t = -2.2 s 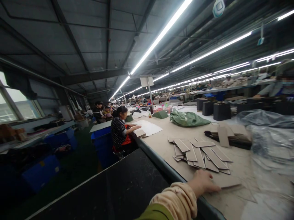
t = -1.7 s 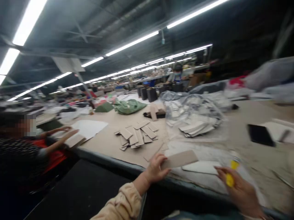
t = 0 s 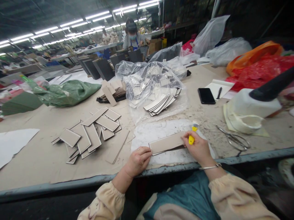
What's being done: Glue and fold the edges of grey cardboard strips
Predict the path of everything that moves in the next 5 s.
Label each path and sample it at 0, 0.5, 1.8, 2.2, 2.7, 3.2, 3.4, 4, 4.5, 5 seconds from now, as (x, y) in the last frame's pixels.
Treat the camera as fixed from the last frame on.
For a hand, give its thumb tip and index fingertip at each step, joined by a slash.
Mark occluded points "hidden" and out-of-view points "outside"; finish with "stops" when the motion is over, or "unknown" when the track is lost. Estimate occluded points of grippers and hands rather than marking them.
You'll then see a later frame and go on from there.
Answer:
yellow glue brush: (192, 134) (191, 134) (189, 134) (190, 134) (190, 133) (191, 133) (190, 133) (193, 131) (191, 131) (166, 146)
right hand: (183, 137)/(184, 138) (183, 137)/(184, 138) (182, 138)/(182, 138) (182, 137)/(182, 137) (182, 137)/(183, 136) (182, 137)/(183, 135) (182, 137)/(183, 135) (182, 137)/(184, 135) (181, 136)/(184, 134) (161, 161)/(163, 151)

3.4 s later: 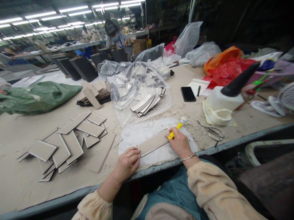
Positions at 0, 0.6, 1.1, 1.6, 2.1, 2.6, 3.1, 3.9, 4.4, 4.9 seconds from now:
grey cardboard strip: (154, 142) (153, 143) (153, 142) (155, 142) (153, 143) (153, 142) (159, 143) (166, 161) (169, 163) (171, 174)
white dark-edged backing strip: (154, 143) (154, 143) (154, 143) (154, 143) (154, 143) (154, 143) (159, 144) (167, 161) (170, 164) (172, 174)
yellow glue brush: (175, 130) (177, 128) (176, 128) (154, 146) (167, 136) (167, 137) (184, 131) (185, 135) (186, 136) (181, 139)
left hand: (138, 158)/(143, 156) (138, 158)/(143, 156) (139, 158)/(143, 157) (140, 157)/(146, 153) (141, 157)/(146, 152) (141, 157)/(144, 155) (150, 149)/(147, 140) (161, 164)/(158, 170) (168, 162)/(166, 164) (169, 161)/(165, 166)
right hand: (168, 135)/(169, 133) (168, 135)/(170, 133) (168, 134)/(170, 132) (150, 162)/(150, 152) (160, 146)/(163, 140) (159, 149)/(161, 143) (176, 133)/(174, 131) (176, 139)/(177, 140) (176, 139)/(178, 140) (173, 141)/(175, 143)

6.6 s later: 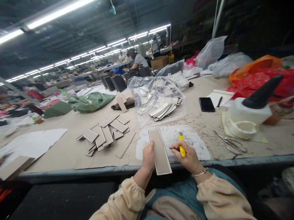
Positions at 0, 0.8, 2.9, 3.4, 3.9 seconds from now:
grey cardboard strip: (159, 151) (154, 147) (160, 132) stops
white dark-edged backing strip: (159, 151) (154, 147) (160, 132) stops
yellow glue brush: (181, 144) (189, 140) (245, 131) stops
metal scissors: (231, 144) (231, 144) hidden (195, 134) (177, 142)
left hand: (154, 139)/(158, 146) (151, 139)/(155, 141) (159, 128)/(158, 126) (158, 127)/(158, 126) (159, 126)/(160, 127)
right hand: (174, 150)/(176, 150) (183, 144)/(182, 143) unknown

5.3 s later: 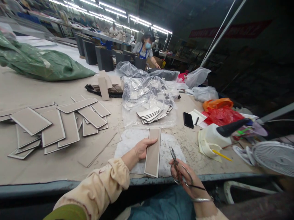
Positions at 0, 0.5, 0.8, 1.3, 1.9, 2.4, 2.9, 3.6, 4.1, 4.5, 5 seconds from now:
grey cardboard strip: (153, 152) (153, 153) (153, 156) (153, 156) (155, 155) (157, 151) (159, 150) (158, 153) (158, 155) stops
white dark-edged backing strip: (153, 152) (153, 153) (153, 156) (153, 156) (155, 155) (157, 151) (159, 150) (158, 153) (158, 155) stops
metal scissors: (177, 166) (174, 164) (174, 166) (167, 174) (169, 157) (177, 157) (173, 165) stops
left hand: (157, 139)/(159, 141) (159, 145)/(158, 140) (161, 144)/(158, 134) (157, 138)/(156, 143) (155, 142)/(153, 137) (159, 143)/(158, 141) (160, 144)/(160, 140) (162, 147)/(161, 142) stops
right hand: (178, 164)/(170, 164) (170, 163)/(168, 159) (170, 166)/(167, 162) (165, 172)/(162, 172) (163, 158)/(166, 155) (172, 155)/(173, 153) (169, 167)/(170, 163) (171, 170)/(174, 169) (171, 171)/(174, 170) (170, 169)/(172, 168) (166, 167)/(172, 168)

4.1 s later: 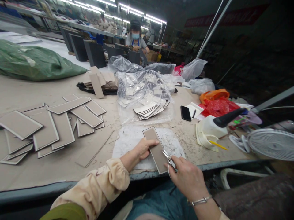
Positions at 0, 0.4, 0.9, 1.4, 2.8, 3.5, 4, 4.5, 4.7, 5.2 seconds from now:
metal scissors: (170, 160) (170, 160) (169, 159) (170, 160) (169, 156) (170, 155) (169, 153) stops
left hand: (159, 143)/(158, 138) (160, 143)/(159, 139) (160, 143)/(160, 138) (160, 143)/(160, 138) (161, 143)/(162, 140) (162, 145)/(164, 141) (163, 146)/(165, 140) (165, 148)/(166, 142) stops
right hand: (169, 164)/(172, 163) (168, 163)/(170, 161) (164, 161)/(170, 161) (163, 162)/(171, 163) (163, 158)/(170, 157) (163, 157)/(170, 156) (163, 154)/(169, 152) (163, 154)/(171, 154) (163, 152)/(172, 154) (164, 154)/(173, 155)

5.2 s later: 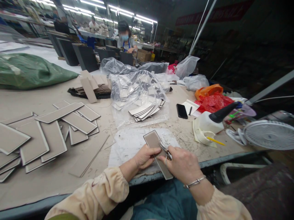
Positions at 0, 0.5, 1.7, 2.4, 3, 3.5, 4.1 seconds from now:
grey cardboard strip: (158, 154) (158, 154) (160, 156) (162, 155) (161, 154) (162, 156) (164, 157)
white dark-edged backing strip: (158, 154) (158, 154) (160, 156) (162, 155) (161, 154) (162, 156) (164, 157)
left hand: (162, 150)/(164, 144) (162, 150)/(164, 145) (163, 153)/(166, 146) (159, 144)/(162, 141) stops

